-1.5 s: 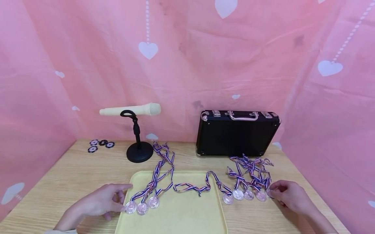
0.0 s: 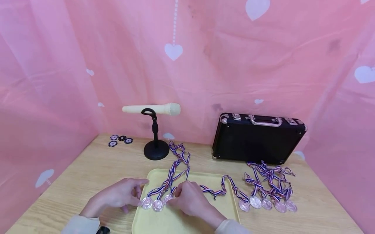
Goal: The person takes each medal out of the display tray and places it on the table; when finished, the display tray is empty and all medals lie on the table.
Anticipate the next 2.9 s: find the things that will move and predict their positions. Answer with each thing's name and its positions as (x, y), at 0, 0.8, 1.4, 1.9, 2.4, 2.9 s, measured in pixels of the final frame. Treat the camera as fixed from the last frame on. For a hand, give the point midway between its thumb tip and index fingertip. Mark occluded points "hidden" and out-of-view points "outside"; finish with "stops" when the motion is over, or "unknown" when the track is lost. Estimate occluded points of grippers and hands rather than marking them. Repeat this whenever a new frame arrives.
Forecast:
silver medal with striped ribbon: (169, 200) (175, 198) (192, 176) (208, 174) (223, 158) (249, 130)
right hand: (177, 203) (181, 202) (196, 181) (212, 177) (229, 163) (258, 136)

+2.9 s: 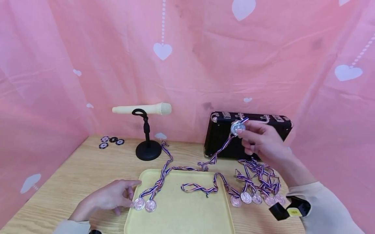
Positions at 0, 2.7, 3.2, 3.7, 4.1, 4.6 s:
silver medal with striped ribbon: (238, 128) (288, 197) stops
right hand: (246, 133) (296, 197) (297, 200) (302, 194) (246, 180) (172, 195)

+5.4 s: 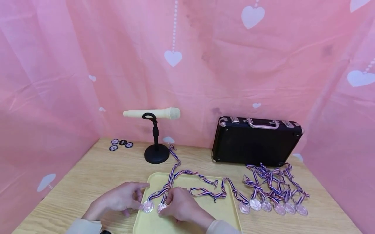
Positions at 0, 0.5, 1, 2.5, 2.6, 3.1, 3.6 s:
silver medal with striped ribbon: (162, 209) (173, 212) (177, 212) (213, 145) (221, 143) (275, 142) (332, 158)
right hand: (170, 211) (181, 214) (181, 213) (219, 141) (226, 140) (284, 138) (344, 157)

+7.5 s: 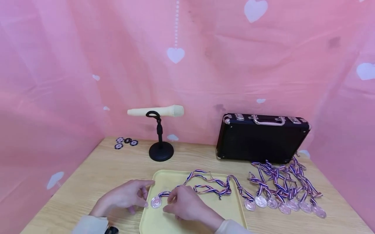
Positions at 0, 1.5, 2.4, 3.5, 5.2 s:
silver medal with striped ribbon: (156, 202) (172, 197) (214, 167) (320, 124) hidden
right hand: (172, 208) (178, 201) (217, 169) (326, 127) unknown

